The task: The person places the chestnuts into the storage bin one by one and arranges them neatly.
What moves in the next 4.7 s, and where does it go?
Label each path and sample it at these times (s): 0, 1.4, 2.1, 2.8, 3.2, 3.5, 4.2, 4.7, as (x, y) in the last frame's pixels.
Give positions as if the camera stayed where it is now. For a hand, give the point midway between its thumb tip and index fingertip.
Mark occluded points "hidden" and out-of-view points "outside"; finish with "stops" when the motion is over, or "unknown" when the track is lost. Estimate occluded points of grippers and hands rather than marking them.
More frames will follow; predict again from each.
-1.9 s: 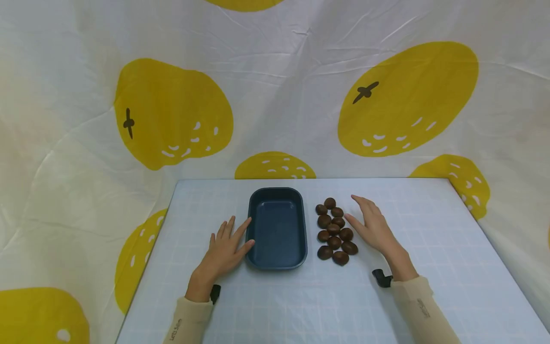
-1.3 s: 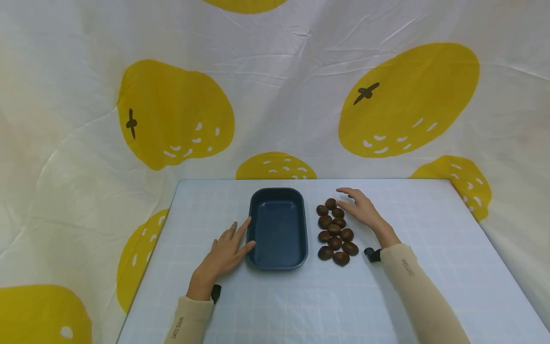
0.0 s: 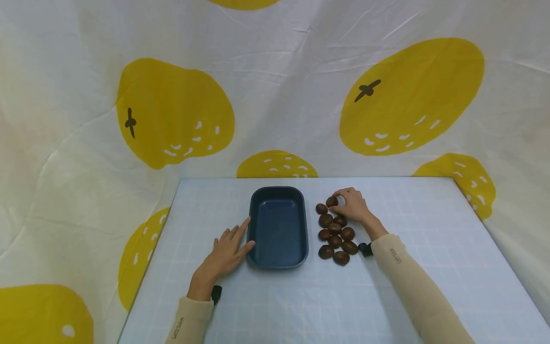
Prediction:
brown chestnut: (332, 202) (328, 194) (296, 188) (263, 194) (263, 200) (264, 204) stops
right hand: (333, 204) (327, 196) (294, 191) (261, 195) (261, 203) (261, 207) (264, 197) (285, 192)

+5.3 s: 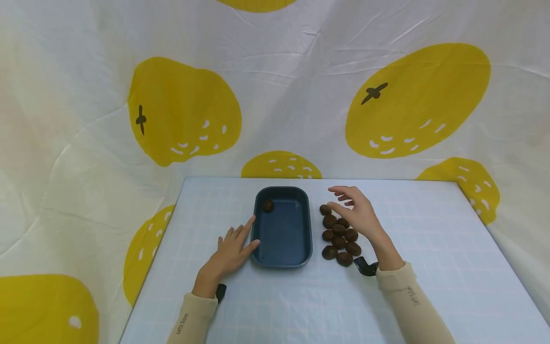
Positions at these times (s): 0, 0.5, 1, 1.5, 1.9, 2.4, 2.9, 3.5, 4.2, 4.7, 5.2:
brown chestnut: (347, 213) (347, 213) (347, 213) (346, 213) (347, 213) (348, 206) (335, 200) (299, 190) (267, 195) (265, 210) (266, 214)
right hand: (329, 198) (353, 203) (350, 213) (349, 216) (349, 216) (347, 210) (335, 203) (298, 191) (266, 197) (263, 214) (264, 217)

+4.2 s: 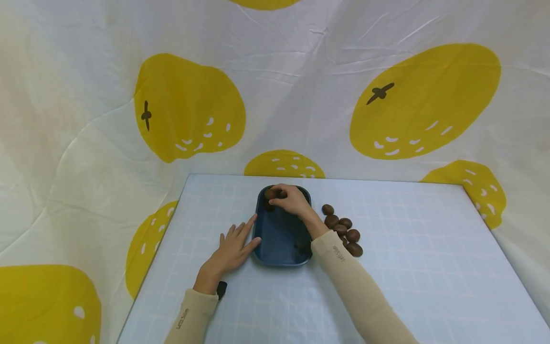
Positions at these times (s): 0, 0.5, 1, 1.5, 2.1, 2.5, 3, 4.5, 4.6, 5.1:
brown chestnut: (270, 194) (268, 209) (268, 213) stops
right hand: (269, 195) (265, 212) (266, 216) (265, 201) (289, 196) (318, 199) (344, 206) (347, 220) stops

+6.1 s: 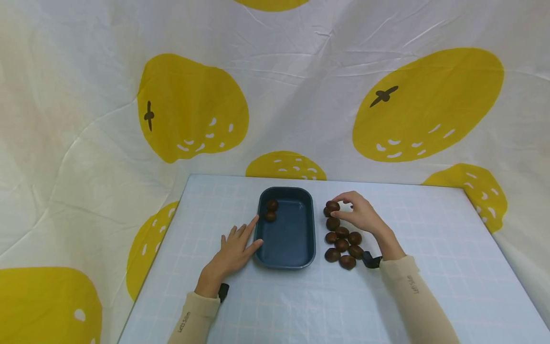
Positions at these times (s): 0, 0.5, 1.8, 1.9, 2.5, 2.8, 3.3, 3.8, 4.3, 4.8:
brown chestnut: (333, 205) (308, 202) (268, 215) (267, 217) (268, 223) stops
right hand: (332, 209) (306, 205) (265, 221) (265, 222) (266, 228) (266, 223) (276, 210) (305, 212) (343, 221) (360, 233)

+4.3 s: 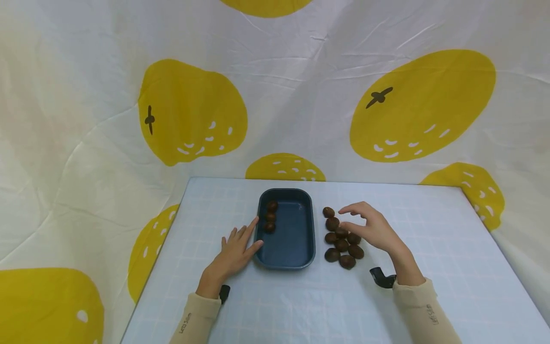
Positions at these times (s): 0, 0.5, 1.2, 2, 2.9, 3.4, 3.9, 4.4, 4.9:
brown chestnut: (354, 239) (354, 239) (354, 239) (354, 237) (356, 232) (347, 222) (320, 215) (291, 210) (271, 218)
right hand: (341, 221) (359, 232) (358, 239) (357, 241) (357, 235) (347, 226) (321, 218) (289, 213) (269, 220)

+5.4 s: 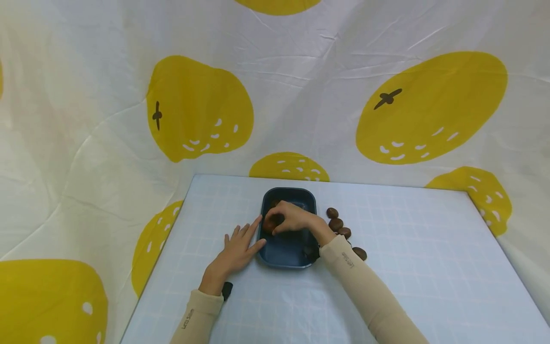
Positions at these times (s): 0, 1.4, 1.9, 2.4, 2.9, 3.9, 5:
brown chestnut: (270, 226) (272, 238) stops
brown chestnut: (360, 253) (360, 253) (360, 253) (360, 253) (360, 253) (361, 250) (330, 220)
right hand: (268, 229) (284, 217) (323, 221) (359, 239) (361, 254) (361, 254) (329, 224)

